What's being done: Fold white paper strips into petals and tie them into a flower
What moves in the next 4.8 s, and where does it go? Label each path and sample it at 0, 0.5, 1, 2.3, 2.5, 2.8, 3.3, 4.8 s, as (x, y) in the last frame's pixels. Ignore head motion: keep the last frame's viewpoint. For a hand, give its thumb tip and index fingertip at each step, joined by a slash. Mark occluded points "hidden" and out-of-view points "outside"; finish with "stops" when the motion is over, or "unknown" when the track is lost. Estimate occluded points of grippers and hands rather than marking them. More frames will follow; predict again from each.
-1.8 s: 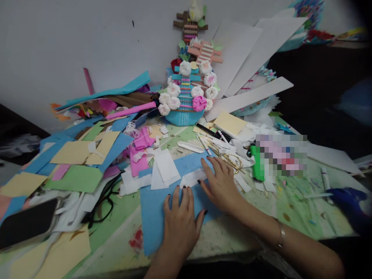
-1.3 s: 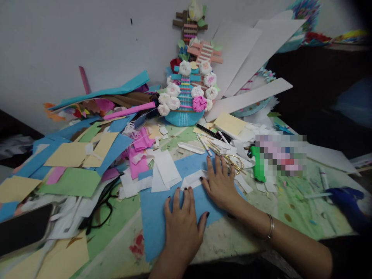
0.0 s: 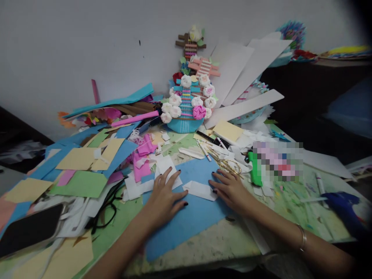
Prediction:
folded white paper strip: (201, 190) (194, 192) (195, 189) (193, 187) (196, 190) (195, 191) (194, 190) (194, 188)
left hand: (184, 200)/(189, 193) (194, 177)/(195, 171) (187, 203)/(186, 207) (182, 198)/(184, 194) (182, 200)/(185, 200) stops
right hand: (216, 188)/(208, 183) (204, 233)/(195, 212) (217, 179)/(212, 184) (210, 187)/(206, 187) (212, 189)/(206, 186) (211, 187)/(206, 189) (210, 188)/(207, 191) (210, 186)/(207, 187)

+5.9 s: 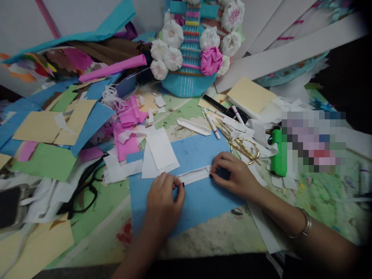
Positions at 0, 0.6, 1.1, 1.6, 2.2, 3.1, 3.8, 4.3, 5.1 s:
left hand: (179, 184)/(180, 188) (185, 190)/(190, 183) (182, 206)/(189, 187) (180, 203)/(190, 183) (180, 203)/(191, 183) (181, 203)/(194, 182) (182, 205)/(191, 185) (178, 207)/(182, 189) (187, 182)/(186, 174)
right hand: (215, 174)/(213, 175) (217, 177)/(206, 177) (209, 188)/(207, 180) (199, 179)/(206, 179) (211, 172)/(214, 172) (203, 176)/(209, 176) (211, 172)/(212, 174) (205, 175)/(210, 174) (207, 169)/(202, 169)

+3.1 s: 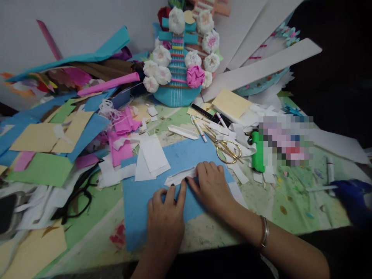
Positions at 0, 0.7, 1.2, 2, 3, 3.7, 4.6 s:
folded white paper strip: (182, 177) (182, 176) (182, 176) (182, 176) (183, 153) (182, 153) (180, 154)
left hand: (172, 202)/(183, 182) (172, 203)/(181, 185) (169, 205)/(172, 188) (176, 181)/(176, 174) (177, 156)/(180, 152) (175, 155)/(174, 150) (173, 155)/(170, 144)
right hand: (191, 175)/(197, 175) (199, 172)/(200, 173) (194, 175)/(198, 174) (195, 169)/(191, 169) (193, 154)/(190, 154) stops

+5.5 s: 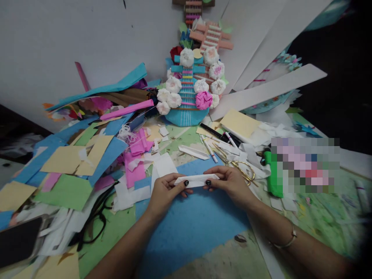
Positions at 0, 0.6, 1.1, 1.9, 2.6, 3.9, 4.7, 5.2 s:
folded white paper strip: (196, 181) (198, 180) (198, 180) (198, 180) (203, 185) (200, 184) (203, 184) (203, 182)
left hand: (190, 182)/(188, 179) (190, 181)/(188, 180) (187, 186)/(189, 180) (194, 187)/(192, 184) (202, 197)/(198, 199) (187, 192)/(191, 189) (196, 197)/(202, 185) (194, 201)/(202, 187)
right hand: (206, 182)/(204, 175) (209, 175)/(208, 177) (212, 177)/(208, 175) (209, 175)/(209, 169) (209, 179)/(209, 178) (212, 175)/(209, 166) (210, 192)/(202, 183) (214, 194)/(204, 181)

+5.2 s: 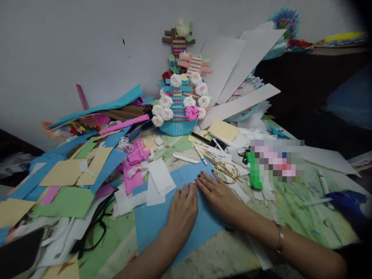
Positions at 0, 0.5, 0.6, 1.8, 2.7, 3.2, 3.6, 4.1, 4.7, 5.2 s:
folded white paper strip: (195, 183) (193, 185) (192, 186) (190, 188) (187, 193) (186, 189) (184, 195) (186, 194) stops
left hand: (188, 201)/(195, 187) (186, 207)/(192, 191) (183, 210)/(189, 193) (55, 253)/(41, 233) (202, 223)/(183, 198) (198, 224)/(182, 199) (196, 225)/(181, 199) (194, 227)/(180, 201) stops
right hand: (206, 192)/(196, 182) (210, 192)/(195, 181) (210, 192)/(195, 182) (214, 192)/(193, 185) (205, 194)/(193, 185) (191, 211)/(178, 194) (194, 210)/(184, 189) (198, 203)/(188, 185) (200, 205)/(192, 183) (199, 205)/(191, 183)

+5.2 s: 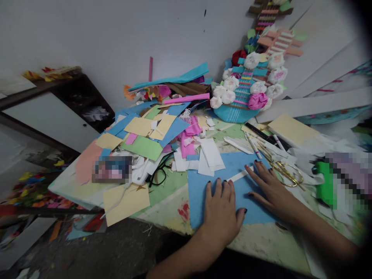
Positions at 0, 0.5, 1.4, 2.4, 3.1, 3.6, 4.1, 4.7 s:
folded white paper strip: (239, 176) (236, 168) (243, 154) stops
white paper rectangle: (212, 153) (212, 153) (208, 158) (245, 185) stops
left hand: (247, 208)/(233, 182) (230, 199)/(228, 186) (214, 154)/(216, 153) (245, 201)/(250, 205) (244, 196)/(249, 200) (242, 197)/(248, 202) (243, 193)/(244, 197) (244, 200)/(247, 202)
right hand: (247, 192)/(245, 169) (245, 186)/(238, 166) (267, 177)/(262, 158) (264, 201)/(257, 203) (261, 197)/(256, 199) (260, 203)/(255, 205) (258, 205)/(254, 205) (258, 204)/(251, 207)

